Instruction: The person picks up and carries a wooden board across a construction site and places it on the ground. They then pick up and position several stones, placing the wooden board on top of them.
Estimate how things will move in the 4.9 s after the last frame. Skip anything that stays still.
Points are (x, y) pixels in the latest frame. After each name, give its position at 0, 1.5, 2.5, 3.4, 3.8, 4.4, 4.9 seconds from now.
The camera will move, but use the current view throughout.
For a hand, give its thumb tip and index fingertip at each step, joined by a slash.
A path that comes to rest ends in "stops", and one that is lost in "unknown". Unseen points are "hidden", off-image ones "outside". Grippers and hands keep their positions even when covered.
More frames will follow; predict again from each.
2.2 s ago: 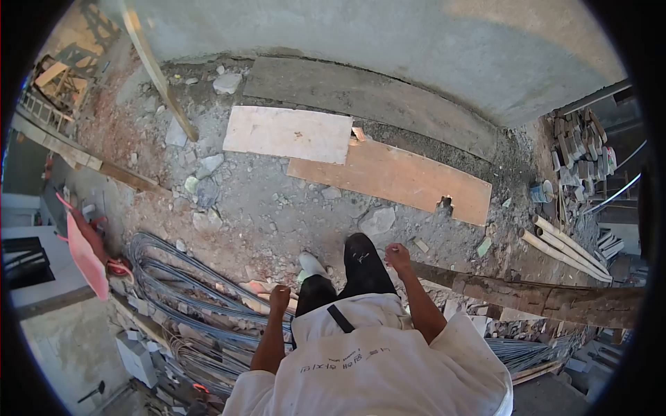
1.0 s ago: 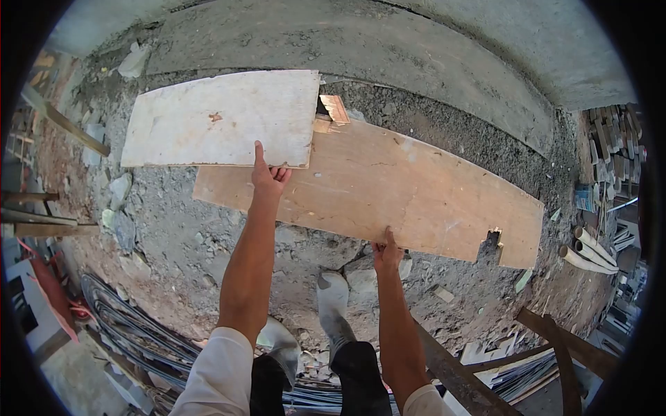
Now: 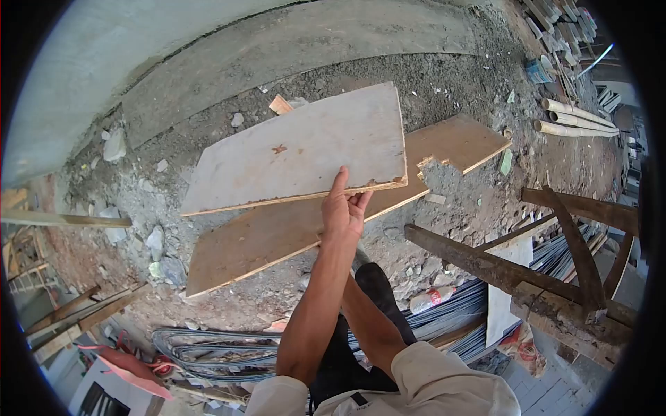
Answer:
short white plywood board: (297, 151) (376, 140) hidden hidden hidden hidden hidden
long notched brown plywood board: (333, 213) (371, 158) (398, 304) (393, 375) (496, 350) (571, 306) (589, 273)
left hand: (344, 165)/(347, 168) (362, 165)/(360, 143) (263, 358)/(278, 340) outside/(246, 406) outside (510, 375)/(516, 361) (569, 318)/(569, 307)
right hand: (317, 220)/(329, 213) (310, 216)/(316, 193) (426, 322)/(408, 307) (432, 373)/(409, 351) (495, 345)/(483, 323) (559, 325)/(548, 310) (553, 308)/(547, 307)

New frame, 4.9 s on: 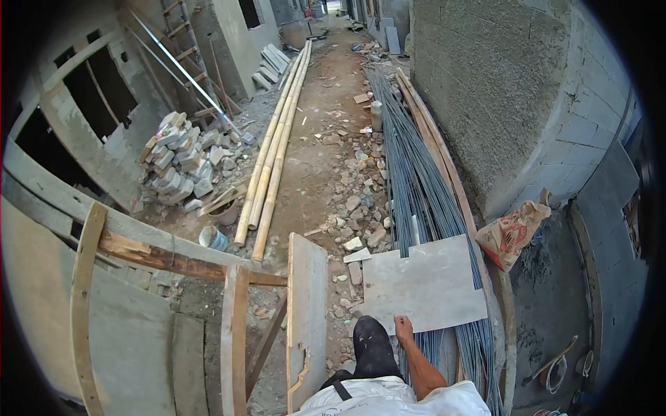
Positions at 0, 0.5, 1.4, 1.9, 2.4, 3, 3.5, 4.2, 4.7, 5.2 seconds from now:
short white plywood board: hidden hidden hidden hidden hidden (287, 109) (291, 89) (282, 43) (261, 53) (244, 69)
long notched brown plywood board: (307, 322) (317, 216) (253, 128) (256, 109) (262, 79) (273, 58) (281, 42) (252, 30) (232, 49) (221, 45)
left hand: (303, 410)/(298, 404) (312, 313)/(306, 311) (274, 189)/(270, 192) (267, 144)/(263, 149) (266, 108)/(263, 111) (259, 83)/(260, 83) (266, 62)/(267, 62) (257, 50)/(258, 47) (234, 69)/(236, 67) (224, 74)/(225, 72)
right hand: (396, 312)/(397, 316) (386, 244)/(388, 246) (331, 144)/(334, 147) (331, 146)/(334, 150) (293, 90)/(294, 96) (292, 86)/(290, 97) (294, 72)/(291, 71) (281, 33)/(278, 32) (263, 50)/(260, 52) (248, 50)/(245, 53)

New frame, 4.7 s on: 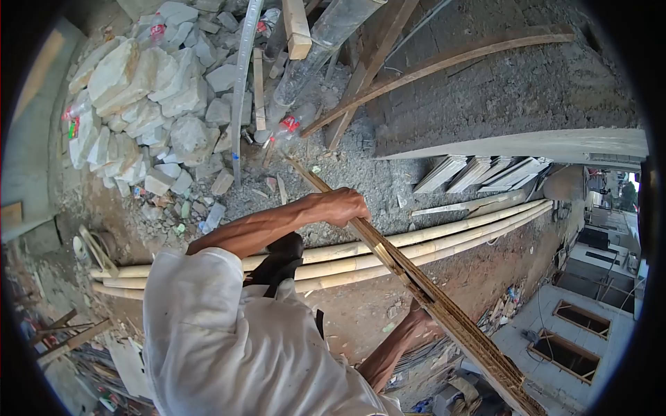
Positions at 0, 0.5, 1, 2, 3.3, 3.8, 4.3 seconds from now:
short white plywood board: (437, 291) (411, 198) (416, 109) (353, 72) (353, 72) (353, 72) hidden
long notched brown plywood board: (416, 286) (514, 174) (540, 87) (328, 277) (328, 277) (328, 277) hidden
left hand: (345, 215)/(359, 217) (348, 143)/(367, 143) (366, 104)/(371, 95) (339, 196)/(334, 182) (252, 376)/(250, 372) (222, 391)/(225, 390) (206, 377)/(208, 374)
right hand: (444, 303)/(444, 288) (470, 255)/(464, 231) (472, 201)/(468, 189) (356, 269)/(356, 274) (331, 325)/(333, 323) (198, 375)/(196, 368) (181, 333)/(182, 328)

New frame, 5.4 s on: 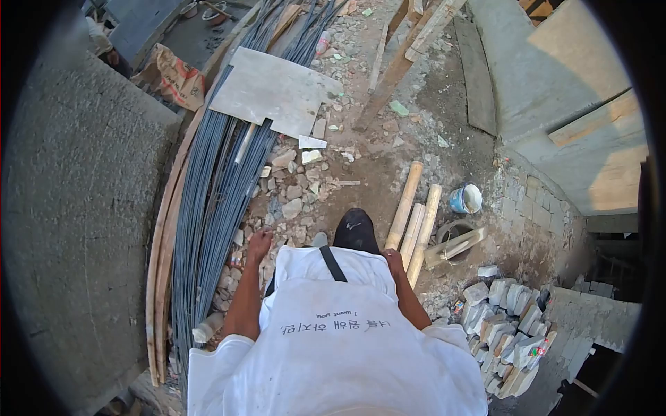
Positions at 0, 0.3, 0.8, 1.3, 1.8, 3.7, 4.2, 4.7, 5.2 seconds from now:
left hand: (271, 230)/(270, 227) (299, 160)/(298, 161) (282, 131)/(281, 135) (262, 65)/(262, 69) (314, 12)/(313, 15) unknown
right hand: (383, 249)/(382, 251) (377, 201)/(378, 206) (378, 103)/(379, 107) (364, 57)/(366, 64) (370, 32)/(372, 36) unknown

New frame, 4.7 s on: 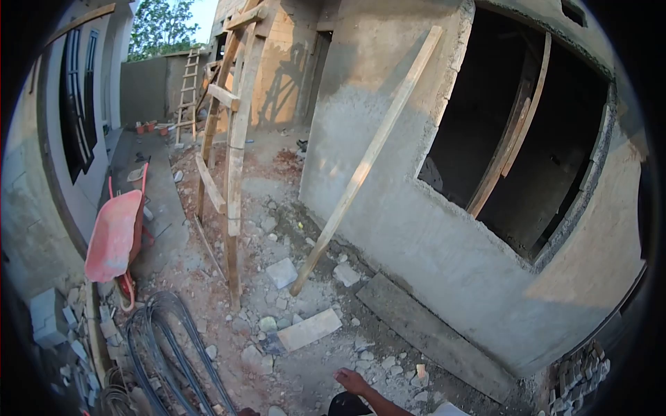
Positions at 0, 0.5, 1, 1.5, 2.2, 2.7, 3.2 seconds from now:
small pale rectangular plank: (309, 330) (309, 330) (309, 330) (314, 341) (381, 415) outside outside
left hand: (261, 409)/(254, 407) (290, 389)/(286, 390) (362, 353)/(353, 348) (360, 346)/(353, 341) (236, 399)/(229, 398) outside (304, 401)/(300, 400)
right hand: (337, 373)/(338, 369) (329, 371)/(335, 360) (315, 340)/(317, 332) (323, 334)/(321, 331) outside outside outside

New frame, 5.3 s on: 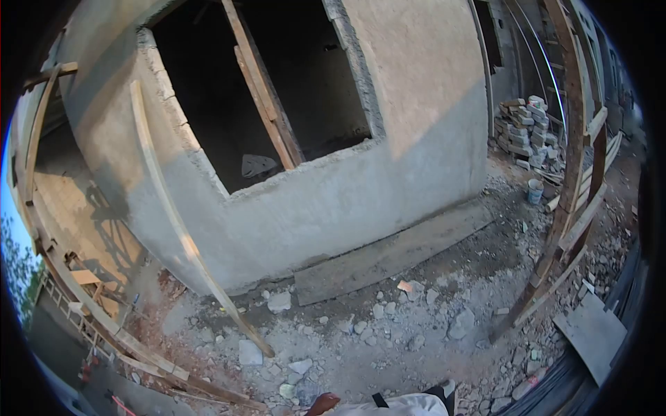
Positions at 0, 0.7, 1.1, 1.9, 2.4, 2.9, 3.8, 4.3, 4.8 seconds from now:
small pale rectangular plank: hidden (494, 411) (508, 408) (543, 383) (574, 363) (597, 345) (600, 254) (611, 234) (619, 219)
left hand: (340, 397)/(337, 398) (435, 358)/(432, 357) (465, 336)/(462, 336) (557, 291)/(554, 292) (588, 261)/(586, 262) (605, 232)/(603, 232) (610, 193)/(608, 195) (614, 180)/(611, 181) (599, 181)/(595, 184)
right hand: (450, 410)/(451, 413) outside outside (532, 393)/(531, 400) (525, 402)/(524, 404) (597, 349)/(595, 356) (620, 264)/(620, 268) (615, 215)/(615, 218) (624, 222)/(625, 225)

